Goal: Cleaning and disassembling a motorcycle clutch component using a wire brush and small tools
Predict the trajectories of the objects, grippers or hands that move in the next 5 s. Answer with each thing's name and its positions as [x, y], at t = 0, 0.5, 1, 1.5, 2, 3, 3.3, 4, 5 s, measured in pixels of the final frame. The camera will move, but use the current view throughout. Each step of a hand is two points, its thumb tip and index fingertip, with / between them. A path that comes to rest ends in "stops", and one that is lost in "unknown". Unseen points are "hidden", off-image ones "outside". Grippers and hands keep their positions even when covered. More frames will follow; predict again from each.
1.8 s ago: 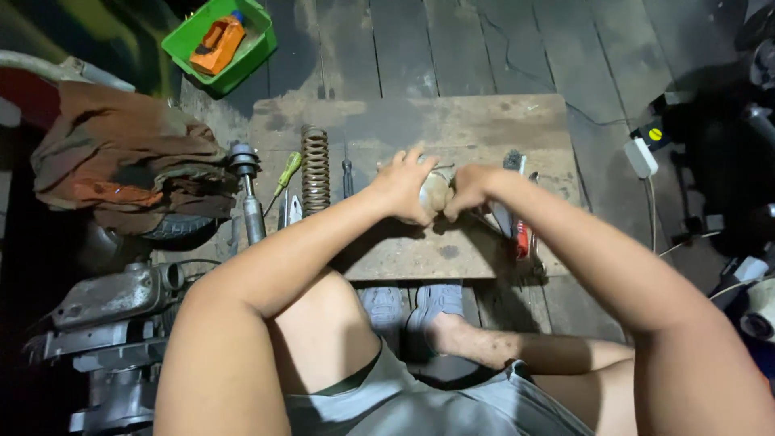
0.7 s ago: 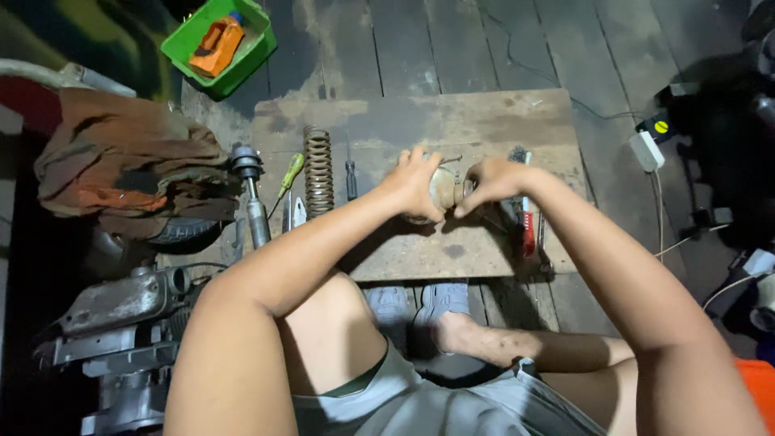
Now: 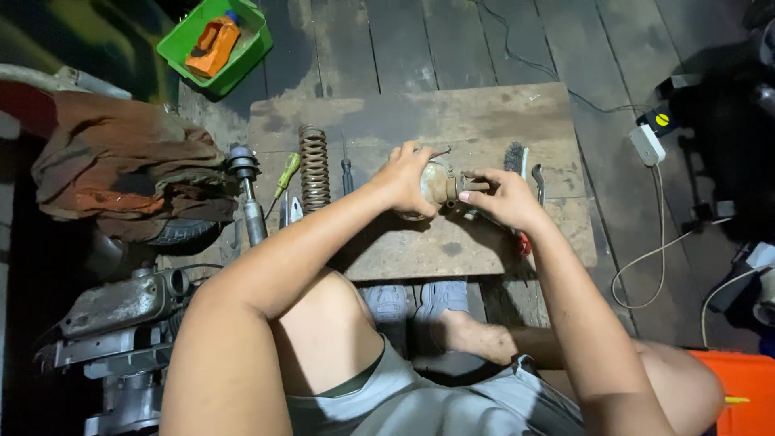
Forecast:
left hand: [434, 214]/[429, 156] [430, 213]/[429, 155] [432, 216]/[430, 157] [442, 225]/[437, 164] [436, 214]/[425, 156] [431, 218]/[431, 157] [426, 218]/[433, 155] [421, 222]/[431, 152] [419, 224]/[429, 156]
right hand: [464, 201]/[469, 178] [463, 202]/[468, 180] [463, 190]/[463, 171] [466, 221]/[475, 210] [457, 201]/[469, 183] [452, 209]/[467, 185] [452, 213]/[460, 182] [447, 208]/[463, 185] [453, 191]/[456, 184]

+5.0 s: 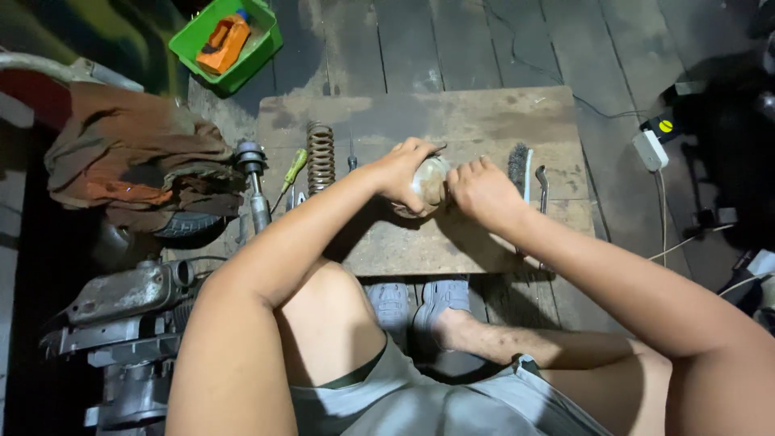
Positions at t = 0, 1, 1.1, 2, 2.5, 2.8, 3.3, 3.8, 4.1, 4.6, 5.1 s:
right hand: [459, 185]/[461, 177] [461, 189]/[463, 173] [453, 215]/[465, 180] [449, 207]/[473, 201] [440, 206]/[465, 180] [445, 200]/[476, 206] [463, 187]/[459, 173] [457, 209]/[463, 179] [441, 209]/[469, 190] [449, 191]/[463, 213] [452, 229]/[476, 189]

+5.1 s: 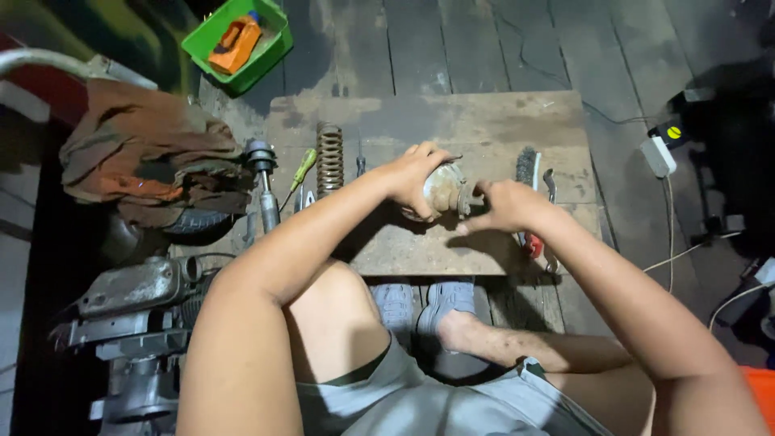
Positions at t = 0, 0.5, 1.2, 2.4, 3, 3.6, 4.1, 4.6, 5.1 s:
right hand: [458, 232]/[483, 193] [459, 202]/[478, 216] [460, 217]/[475, 199] [459, 221]/[468, 178] [457, 215]/[460, 182] [453, 199]/[467, 188] [458, 204]/[458, 195] [453, 213]/[470, 198] [464, 198]/[455, 180]

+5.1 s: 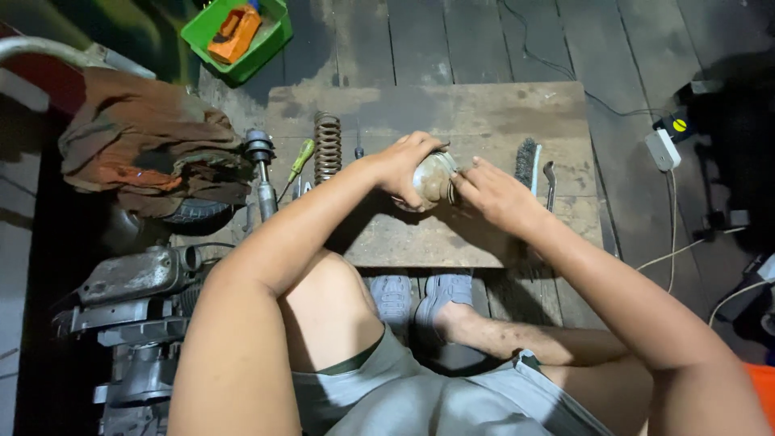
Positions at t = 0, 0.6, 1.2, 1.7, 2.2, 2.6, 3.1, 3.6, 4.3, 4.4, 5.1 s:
right hand: [465, 192]/[455, 174] [449, 211]/[465, 186] [454, 207]/[468, 178] [458, 203]/[467, 176] [458, 205]/[466, 179] [458, 208]/[467, 180] [458, 211]/[461, 179] [451, 195]/[474, 190] [457, 218]/[471, 202] [458, 220]/[469, 203] [453, 227]/[473, 205]

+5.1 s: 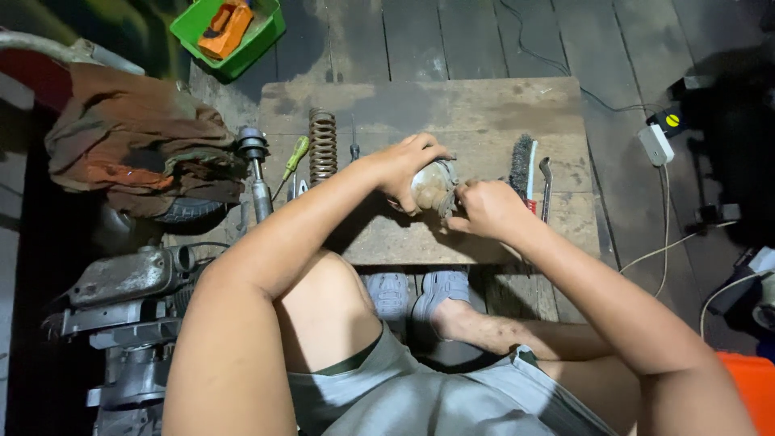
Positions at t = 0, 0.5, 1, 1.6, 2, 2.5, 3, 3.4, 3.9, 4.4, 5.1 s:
right hand: [450, 225]/[470, 203] [450, 217]/[473, 208] [443, 206]/[477, 212] [453, 215]/[470, 207] [442, 208]/[473, 220] [448, 214]/[477, 199] [453, 210]/[467, 209] [449, 211]/[472, 203] [446, 220]/[466, 199] [446, 220]/[468, 192] [450, 213]/[465, 181]

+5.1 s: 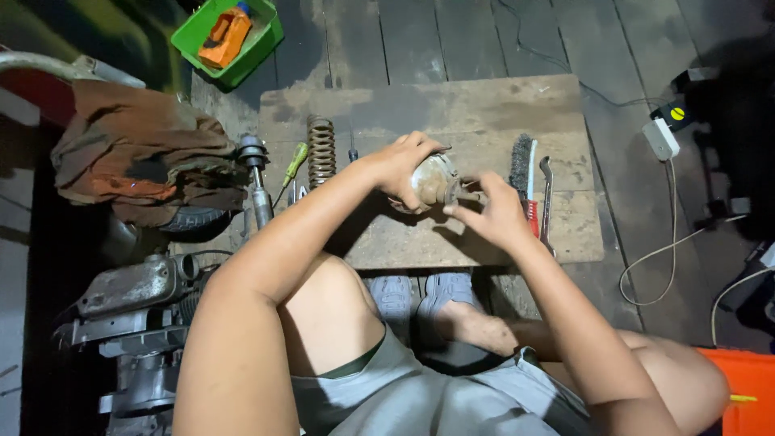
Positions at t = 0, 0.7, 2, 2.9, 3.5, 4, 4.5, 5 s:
right hand: [449, 212]/[464, 180] [448, 203]/[465, 186] [455, 212]/[459, 182] [450, 217]/[455, 175] [448, 212]/[453, 191] [448, 203]/[463, 203] [447, 211]/[466, 182] [446, 194]/[463, 215]

